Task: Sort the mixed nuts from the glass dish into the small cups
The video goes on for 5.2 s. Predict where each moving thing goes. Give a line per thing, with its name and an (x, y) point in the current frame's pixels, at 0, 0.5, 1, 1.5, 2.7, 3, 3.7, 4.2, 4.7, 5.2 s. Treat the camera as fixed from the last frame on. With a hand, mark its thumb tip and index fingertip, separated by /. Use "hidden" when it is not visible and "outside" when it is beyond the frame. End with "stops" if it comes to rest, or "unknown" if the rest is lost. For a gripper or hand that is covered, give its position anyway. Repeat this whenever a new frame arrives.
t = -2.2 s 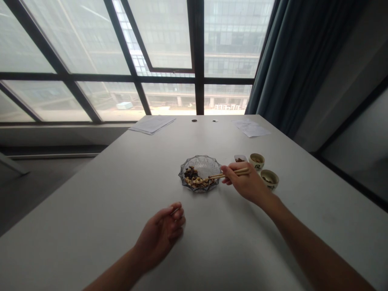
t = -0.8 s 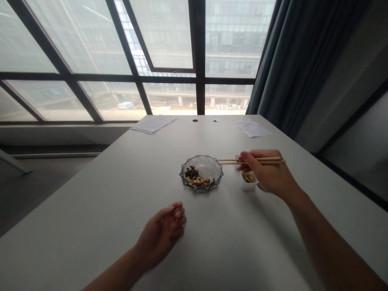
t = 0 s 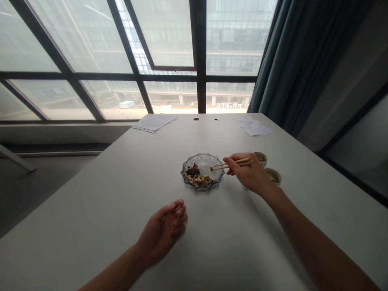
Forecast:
pair of wooden chopsticks: (232, 165) (228, 167) (265, 149) (265, 151) (233, 170) (231, 170) (303, 155) (298, 151) (251, 165) (220, 166)
dark raisin: (211, 169) (210, 170) (228, 151) hidden hidden hidden hidden hidden hidden hidden
pale cashew nut: hidden hidden hidden hidden hidden (204, 176) (252, 168) hidden hidden hidden
right hand: (224, 158)/(225, 169) (221, 159)/(223, 173) (255, 135)/(253, 148) (257, 143)/(257, 151) (226, 165)/(226, 174) (227, 162)/(227, 172) (284, 142)/(285, 152) (280, 139)/(278, 146) (241, 158)/(240, 167) (215, 156)/(215, 165)

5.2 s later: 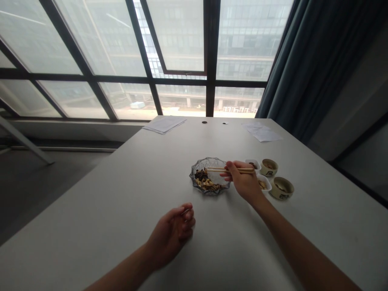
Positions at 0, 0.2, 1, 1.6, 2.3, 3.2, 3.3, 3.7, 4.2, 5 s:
pair of wooden chopsticks: (230, 171) (228, 169) (281, 163) (313, 164) (226, 169) (238, 162) (248, 158) (303, 150) (327, 168) (250, 164)
small dark seed: hidden hidden hidden hidden hidden (209, 161) (215, 156) (256, 150) hidden hidden
right hand: (226, 160)/(225, 170) (221, 160)/(221, 171) (272, 149)/(266, 158) (308, 153)/(302, 159) (220, 163)/(219, 174) (233, 152)/(230, 161) (244, 147)/(239, 156) (299, 134)/(290, 146) (311, 153)/(321, 160) (247, 155)/(240, 163)

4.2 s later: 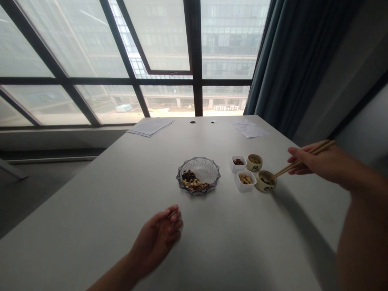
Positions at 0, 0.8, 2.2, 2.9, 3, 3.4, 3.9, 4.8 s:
pair of wooden chopsticks: (303, 160) (233, 161) (280, 161) (241, 164) (225, 169) (218, 174) (217, 177) (251, 156)
small dark seed: hidden hidden hidden hidden hidden hidden (196, 174) (211, 151)
right hand: (289, 147)/(297, 152) (228, 153)/(223, 161) (262, 150)/(263, 160) (231, 154)/(229, 163) (220, 162)/(218, 173) (212, 167)/(212, 177) (212, 170)/(212, 182) (248, 140)/(241, 152)

